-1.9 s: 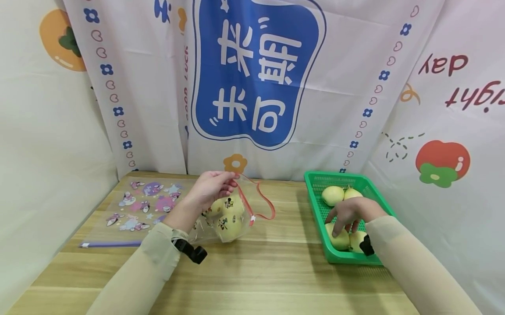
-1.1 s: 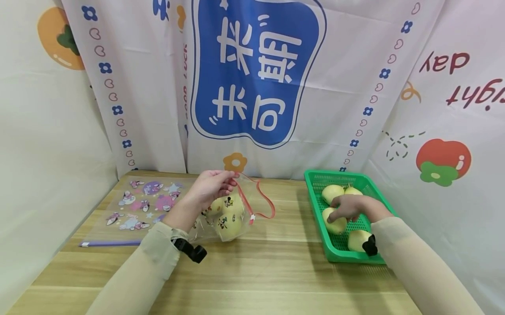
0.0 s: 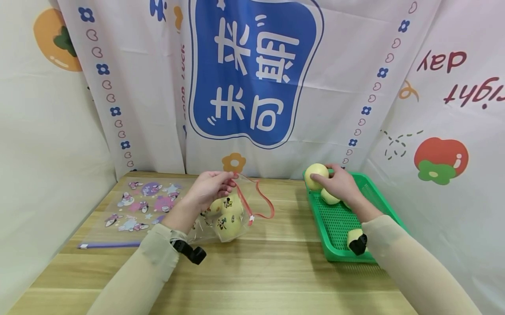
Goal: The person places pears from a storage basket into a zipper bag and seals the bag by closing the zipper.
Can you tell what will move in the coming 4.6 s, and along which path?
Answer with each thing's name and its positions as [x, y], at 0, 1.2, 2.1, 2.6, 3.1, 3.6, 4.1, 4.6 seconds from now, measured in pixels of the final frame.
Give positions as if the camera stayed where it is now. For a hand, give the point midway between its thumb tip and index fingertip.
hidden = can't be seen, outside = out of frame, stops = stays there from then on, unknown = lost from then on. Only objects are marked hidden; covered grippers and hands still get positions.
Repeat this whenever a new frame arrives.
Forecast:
clear Mickey Mouse bag with red zipper: [229, 212] [229, 211] [226, 211] [226, 208] [227, 208] [227, 208] [227, 207] [240, 207]
pale yellow pear: [316, 177] [263, 185] [243, 187] [222, 201] hidden hidden hidden hidden
left hand: [229, 177] [229, 176] [226, 173] [223, 170] [222, 171] [223, 170] [221, 170] [227, 174]
right hand: [310, 170] [256, 180] [237, 186] [242, 187] [249, 201] [243, 213] [253, 203] [270, 182]

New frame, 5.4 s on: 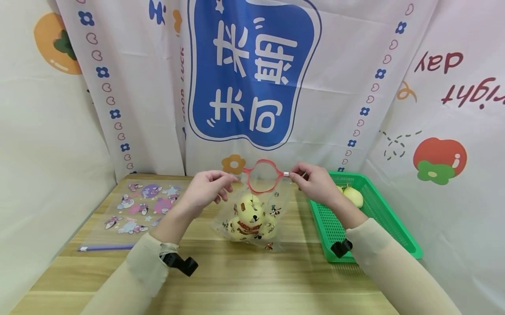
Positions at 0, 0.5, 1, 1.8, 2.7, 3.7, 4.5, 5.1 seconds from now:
left hand: [230, 181] [227, 170] [233, 175] [211, 169] [205, 175] [266, 168] [289, 182] [292, 182]
right hand: [283, 177] [282, 179] [279, 182] [292, 178] [293, 181] stops

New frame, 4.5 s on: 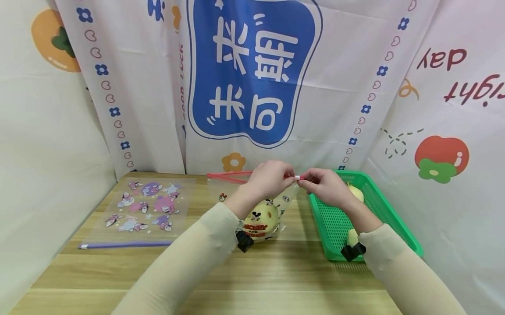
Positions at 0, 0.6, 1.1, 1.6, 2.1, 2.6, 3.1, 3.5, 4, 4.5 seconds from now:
left hand: [289, 180] [292, 180] [288, 182] [279, 183] [263, 183] [246, 183] [225, 181] [213, 181] [204, 180] [204, 190]

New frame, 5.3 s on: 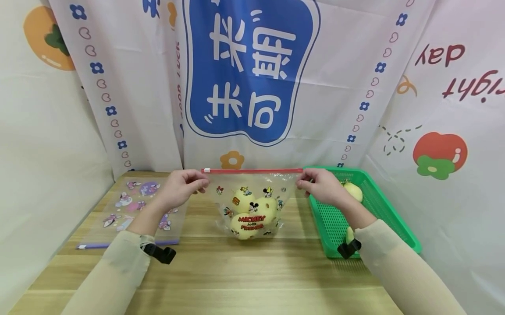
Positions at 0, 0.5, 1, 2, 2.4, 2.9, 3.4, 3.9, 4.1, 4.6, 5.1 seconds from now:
clear Mickey Mouse bag with red zipper: [253, 203] [258, 192] [258, 178] [255, 174] [256, 173] [256, 174] [262, 173] stops
clear cartoon bag with purple zipper: [129, 208] [129, 208] [129, 208] [129, 208] [129, 208] [129, 208] [129, 208] [129, 208] [129, 208] [149, 209] [157, 218]
left hand: [202, 182] [206, 170] [210, 160] [219, 160] [230, 171] [224, 168] [199, 184] [158, 224] [147, 237] [149, 238] [184, 223]
right hand: [290, 185] [294, 175] [293, 164] [281, 161] [272, 169] [273, 166] [278, 172] [273, 196] [272, 200] [271, 201] [266, 198]

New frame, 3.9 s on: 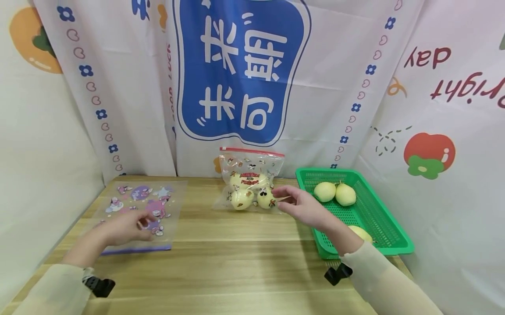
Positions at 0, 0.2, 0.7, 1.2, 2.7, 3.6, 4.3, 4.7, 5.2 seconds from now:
clear cartoon bag with purple zipper: [136, 212] [136, 212] [136, 214] [143, 223] [226, 244] [225, 220] [227, 218] [230, 225] [227, 227]
left hand: [150, 228] [139, 242] [140, 243] [176, 227] [239, 200] [201, 187] [203, 183] [219, 190] [223, 190]
right hand: [266, 198] [265, 202] [264, 203] [259, 201] [238, 203] [262, 199] stops

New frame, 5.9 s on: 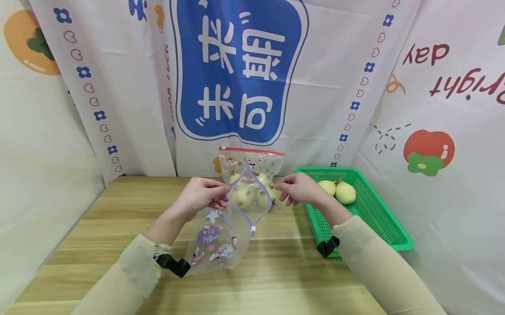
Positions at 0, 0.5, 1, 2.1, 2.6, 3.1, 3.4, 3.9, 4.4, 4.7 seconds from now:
pale yellow pear: [357, 233] [357, 233] [357, 233] [346, 240] [346, 241] [343, 238] [337, 221] [323, 180] [289, 167] [265, 174]
right hand: [269, 188] [303, 170] [329, 196] [341, 229] [340, 227] [338, 228] [335, 216] [321, 174] [291, 159] [267, 167]

